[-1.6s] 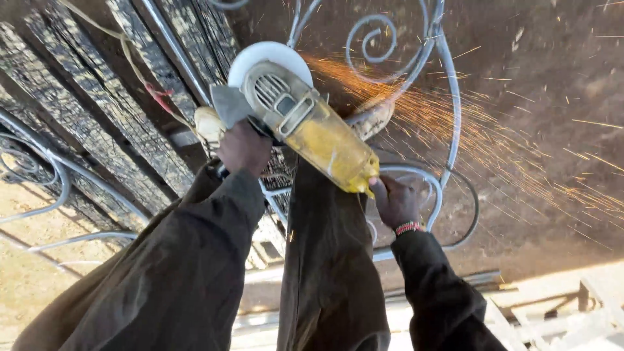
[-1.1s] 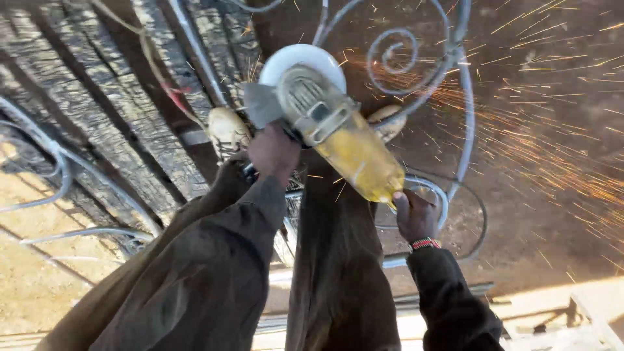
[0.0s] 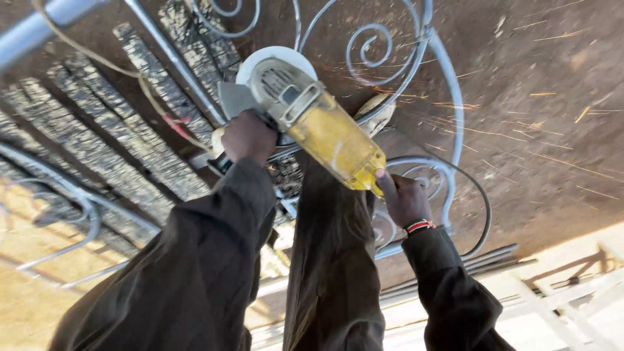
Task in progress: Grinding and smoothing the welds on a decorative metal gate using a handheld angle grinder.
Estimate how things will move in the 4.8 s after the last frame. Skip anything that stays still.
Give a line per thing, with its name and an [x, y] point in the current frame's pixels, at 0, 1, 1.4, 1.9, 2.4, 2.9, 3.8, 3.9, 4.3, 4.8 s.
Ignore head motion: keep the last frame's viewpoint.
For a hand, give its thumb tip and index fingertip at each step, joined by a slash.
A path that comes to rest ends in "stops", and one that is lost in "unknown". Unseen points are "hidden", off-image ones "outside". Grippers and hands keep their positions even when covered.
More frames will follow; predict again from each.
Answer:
yellow angle grinder: [312, 115] [321, 148] [326, 146] [322, 152] [312, 126] [308, 102] [320, 140] [314, 136] [296, 148] [391, 154]
left hand: [267, 126]/[260, 130] [277, 139]/[278, 146] [300, 121]/[300, 135] [288, 131]/[286, 146] [259, 128]/[254, 123] [259, 110]/[244, 103] [285, 149]/[276, 155] [274, 148]/[264, 153] [243, 148]/[243, 159] [358, 142]/[347, 142]
right hand: [380, 173]/[381, 187] [353, 209]/[344, 229] [354, 204]/[335, 223] [354, 208]/[340, 227] [355, 191]/[349, 205] [368, 147]/[371, 175] [375, 188]/[369, 196] [372, 185]/[366, 195] [347, 203]/[341, 219] [407, 225]/[389, 240]

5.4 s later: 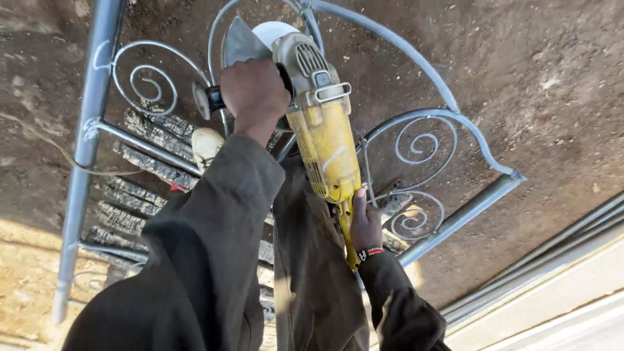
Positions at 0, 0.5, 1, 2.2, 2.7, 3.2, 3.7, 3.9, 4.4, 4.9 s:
yellow angle grinder: [318, 115] [308, 76] [310, 88] [343, 83] [347, 78] [346, 81] [370, 67] [371, 49] [389, 26] outside
left hand: [278, 81]/[272, 99] [269, 52]/[253, 63] [266, 72]/[250, 77] [279, 87]/[283, 92] [286, 85]/[290, 94] [289, 94]/[291, 99] [308, 74]/[310, 77] [326, 59]/[310, 66] [320, 51]/[332, 67] outside/[364, 8]
right hand: [361, 192]/[362, 220] [358, 151]/[348, 177] [357, 160]/[355, 188] [404, 151]/[402, 172] [413, 144]/[415, 167] [419, 144]/[425, 173] [436, 138]/[437, 167] [453, 114]/[453, 150] [509, 62]/[556, 102] outside/[551, 44]

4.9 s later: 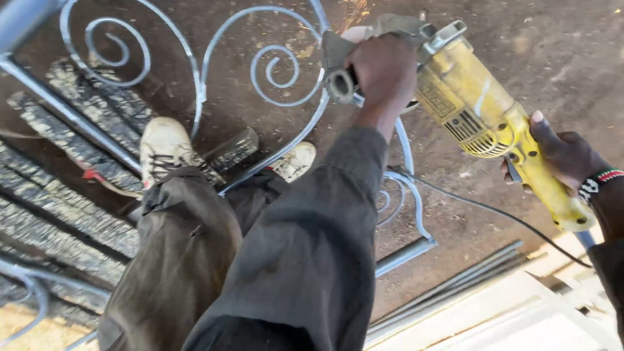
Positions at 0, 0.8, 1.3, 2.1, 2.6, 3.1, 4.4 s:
yellow angle grinder: [453, 78] [370, 151] [356, 130] [357, 131] [334, 110] [332, 113] [365, 126]
left hand: [398, 54]/[387, 73] [339, 119]/[339, 127] [318, 91]/[318, 105] [307, 113]/[304, 121] [275, 94]/[272, 105] [268, 110]/[270, 118] [311, 118]/[302, 120]
right hand: [536, 113]/[503, 158] [398, 215]/[367, 229] [386, 194]/[363, 220] [397, 203]/[384, 224] [369, 196]/[373, 206] [386, 186]/[380, 205] [413, 199]/[402, 220]

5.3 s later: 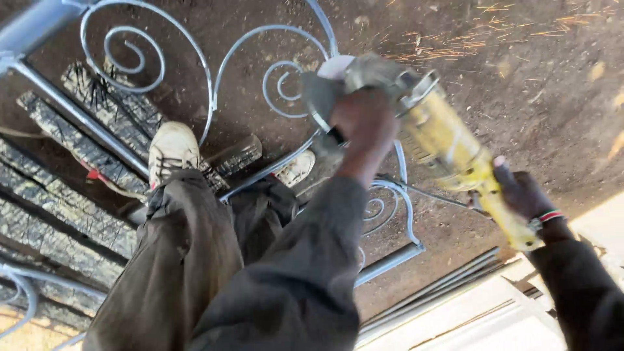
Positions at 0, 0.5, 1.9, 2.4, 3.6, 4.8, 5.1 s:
yellow angle grinder: [424, 117] [446, 69] [352, 149] [338, 149] outside outside outside
left hand: [374, 108]/[380, 113] [400, 35]/[402, 52] [315, 146]/[297, 148] [304, 144]/[289, 148] outside outside outside
right hand: [495, 160]/[493, 199] [519, 73]/[497, 120] [374, 210]/[359, 228] [357, 213]/[343, 229] [324, 73]/[318, 118] outside/[316, 78] outside/[315, 63]

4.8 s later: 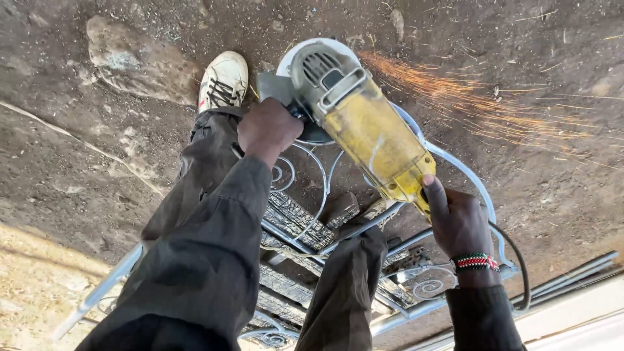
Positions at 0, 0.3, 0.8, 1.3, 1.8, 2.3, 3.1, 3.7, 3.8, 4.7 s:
yellow angle grinder: [351, 107] [352, 110] [352, 113] [343, 81] [356, 138] [363, 147] [411, 126] [421, 122] [413, 128] [398, 141]
left hand: [292, 125]/[284, 129] [289, 131]/[286, 139] [292, 125]/[283, 127] [280, 109]/[272, 107] [303, 152]/[293, 154] [320, 142]/[307, 141] [366, 143]/[351, 151] [374, 144]/[359, 147] [366, 146]/[352, 154] [340, 160]/[337, 154]
right hand: [428, 176]/[428, 218] [427, 176]/[427, 211] [422, 182]/[424, 219] [417, 123]/[437, 183] [416, 196]/[414, 216] [399, 206]/[388, 221] [490, 184]/[497, 217] [502, 170]/[525, 203] [491, 172]/[511, 203] [462, 194]/[456, 218]

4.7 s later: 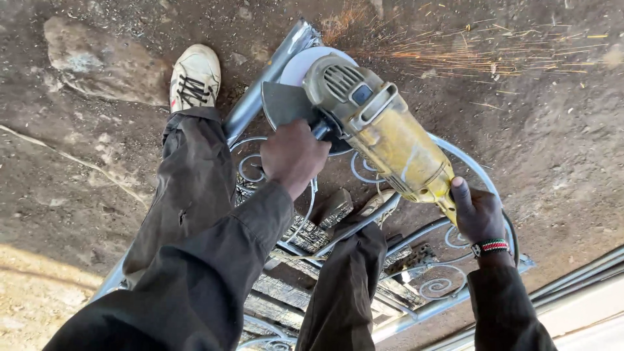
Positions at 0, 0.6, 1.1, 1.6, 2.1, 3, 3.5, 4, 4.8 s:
yellow angle grinder: [380, 125] [361, 91] [333, 99] [334, 109] [348, 93] [411, 87] [399, 118] [357, 122] [359, 116]
left hand: [312, 149]/[310, 144] [327, 132]/[323, 146] [318, 140]/[319, 137] [314, 148]/[315, 144] [319, 129]/[321, 130] [353, 99]/[339, 112] [332, 90]/[336, 103] [311, 145]/[293, 142] [311, 130]/[288, 138]
right hand: [457, 181]/[454, 209] [467, 105]/[503, 121] [385, 127]/[465, 146] [394, 160]/[469, 186] [441, 146]/[498, 174] [514, 129]/[524, 175] [454, 178]/[435, 204] [419, 175]/[414, 195] [440, 171]/[431, 193]

